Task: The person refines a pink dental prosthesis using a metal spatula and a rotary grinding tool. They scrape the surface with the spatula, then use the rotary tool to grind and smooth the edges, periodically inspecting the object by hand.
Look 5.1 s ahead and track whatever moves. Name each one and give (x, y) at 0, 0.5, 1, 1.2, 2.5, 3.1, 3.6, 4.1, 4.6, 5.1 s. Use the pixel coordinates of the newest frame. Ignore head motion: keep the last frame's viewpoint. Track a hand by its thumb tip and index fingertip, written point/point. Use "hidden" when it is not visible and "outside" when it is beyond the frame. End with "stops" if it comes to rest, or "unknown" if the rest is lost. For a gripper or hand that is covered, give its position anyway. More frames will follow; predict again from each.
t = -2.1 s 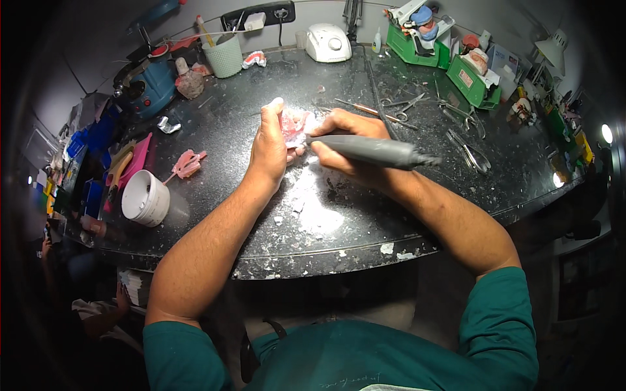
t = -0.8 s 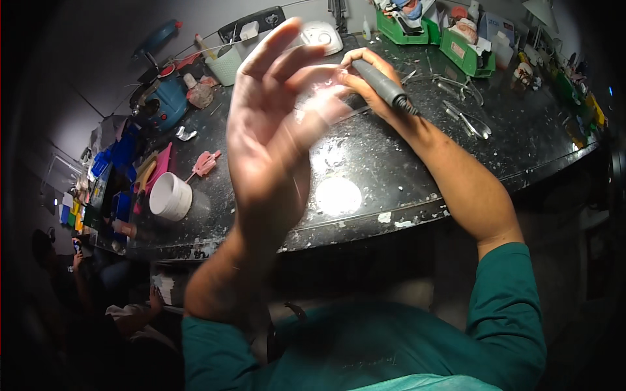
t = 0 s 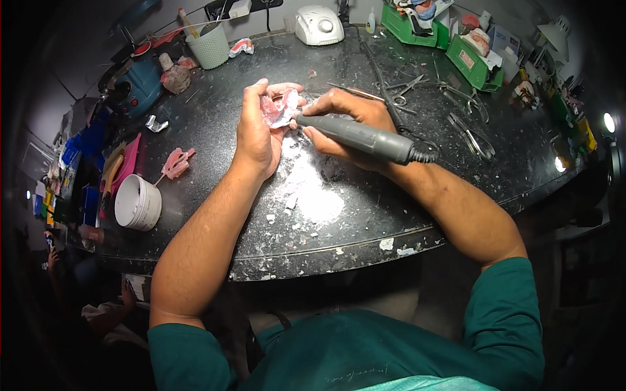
pink dental prosthesis: (280, 108) (288, 111) (291, 111) (293, 112) (287, 113) (288, 109) (284, 107) stops
left hand: (258, 80)/(296, 86) (269, 87)/(303, 87) (274, 88)/(305, 88) (277, 92)/(306, 90) (269, 91)/(301, 87) (273, 92)/(300, 82) (269, 91)/(297, 76) (267, 89)/(296, 73) (270, 89)/(298, 77) (265, 87)/(297, 76)

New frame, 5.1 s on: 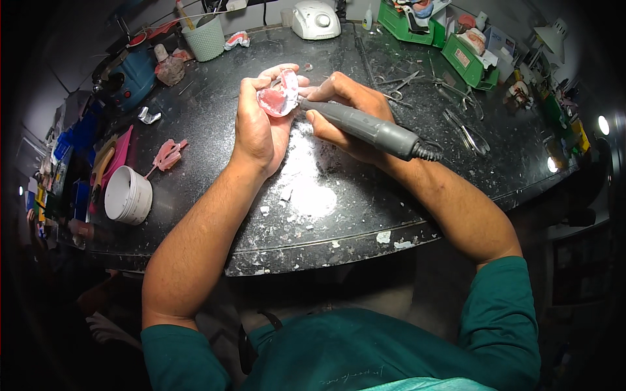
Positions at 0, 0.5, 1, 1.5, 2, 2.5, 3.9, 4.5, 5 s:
pink dental prosthesis: (279, 96) (276, 96) (276, 98) (278, 96) (270, 78) (283, 83) (296, 77) stops
gray rotary grinding handpiece: (364, 127) (365, 125) (364, 126) (359, 127) (402, 105) (396, 100) (383, 123) (380, 124) (386, 127)
left hand: (261, 76)/(294, 67) (260, 78)/(293, 67) (260, 81)/(292, 69) (261, 81)/(290, 63) (290, 85)/(292, 52) (282, 81)/(283, 61) (285, 78)/(271, 56) (289, 79)/(270, 56) (289, 82)/(271, 54)
right hand: (308, 120)/(319, 100) (309, 121)/(318, 100) (309, 123)/(319, 101) (306, 122)/(315, 102) (344, 81)/(350, 65) (340, 77)/(345, 63) (315, 97)/(339, 68) stops

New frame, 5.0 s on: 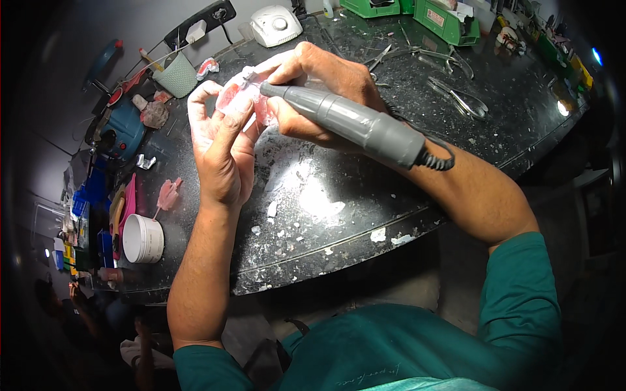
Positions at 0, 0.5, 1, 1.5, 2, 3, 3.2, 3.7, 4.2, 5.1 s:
gray rotary grinding handpiece: (346, 121) (344, 116) (346, 114) (362, 96) (346, 114) (335, 119) (334, 116) (334, 117) (345, 109) (343, 109)
left hand: (239, 107)/(218, 84) (239, 108)/(223, 87) (241, 105)/(220, 87) (246, 104)/(223, 83) (237, 98)/(241, 81) (237, 101)/(246, 84) stops
right hand: (265, 115)/(280, 79) (265, 113)/(282, 78) (266, 113)/(283, 78) (289, 83)/(295, 65) (276, 107)/(274, 77) (264, 112)/(285, 82) (269, 110)/(279, 79) (267, 112)/(287, 82) (267, 112)/(291, 79) (270, 109)/(291, 80)

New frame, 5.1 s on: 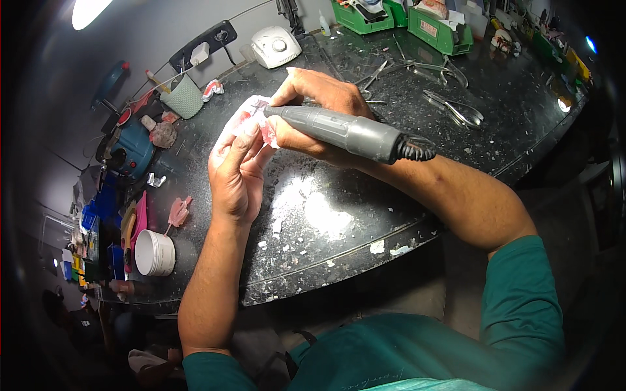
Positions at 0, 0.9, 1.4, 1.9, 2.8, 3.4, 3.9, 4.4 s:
pink dental prosthesis: (261, 119) (261, 120) (263, 121) (239, 119) (244, 142) (255, 146) (251, 155) (254, 156)
gray rotary grinding handpiece: (338, 130) (332, 134) (352, 101) hidden hidden (390, 75) stops
flat metal spatula: (309, 137) (309, 137) (309, 137) (309, 137) (265, 62) (260, 134) (267, 136) (268, 137)
left hand: (247, 125)/(251, 106) (248, 125)/(256, 112) (243, 129)/(249, 110) (220, 117)/(233, 106) (223, 122)/(241, 121) (237, 131)/(264, 137) (237, 138)/(267, 138) (235, 123)/(268, 142)
right hand: (271, 133)/(290, 104) (268, 133)/(282, 104) (279, 96)/(290, 72) (379, 77)/(398, 71) (319, 62)/(305, 51) (286, 128)/(277, 120) (286, 139)/(287, 131) (280, 150)/(285, 137)

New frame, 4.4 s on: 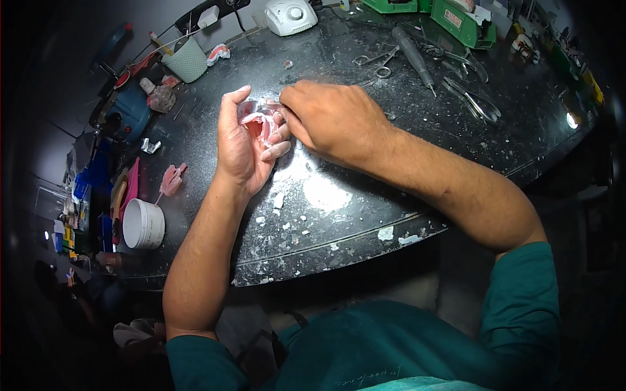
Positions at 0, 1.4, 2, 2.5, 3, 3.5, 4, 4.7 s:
pink dental prosthesis: (258, 123) (255, 133) (275, 118) (274, 126) (269, 130) (255, 104) (246, 110) (253, 115)
flat metal spatula: (277, 104) (272, 110) (280, 103) (278, 103) (275, 101) (282, 79) (274, 109) (281, 113)
left hand: (241, 86)/(275, 109) (240, 97)/(273, 119) (254, 93)/(288, 107) (250, 97)/(289, 111) (248, 97)/(285, 114) (228, 94)/(261, 72) (226, 85)/(253, 82) (233, 84)/(264, 87)
right hand: (287, 119)/(295, 106) (287, 124)/(292, 115) (295, 120)/(301, 101) (290, 115)/(298, 105) (288, 116)/(292, 107) (294, 88)/(298, 76) (296, 118)/(268, 104) (290, 119)/(272, 105)

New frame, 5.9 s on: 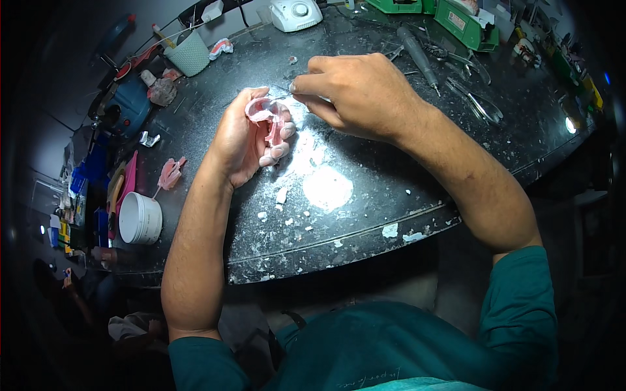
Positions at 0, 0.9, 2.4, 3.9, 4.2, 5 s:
pink dental prosthesis: (266, 116) (261, 124) (268, 122) (264, 127) (256, 126) (254, 119)
flat metal spatula: (290, 91) (289, 110) (288, 112) (286, 108) (277, 107) (272, 111)
left hand: (262, 89)/(288, 117) (269, 81)/(277, 118) (273, 94)/(275, 115) (261, 85)/(275, 120) (256, 83)/(272, 117) (235, 81)/(271, 103)
right hand: (306, 99)/(309, 92) (303, 113)/(311, 106) (307, 116)/(318, 111) (300, 130)/(307, 127) (296, 132)/(303, 128) (285, 110)/(292, 119)

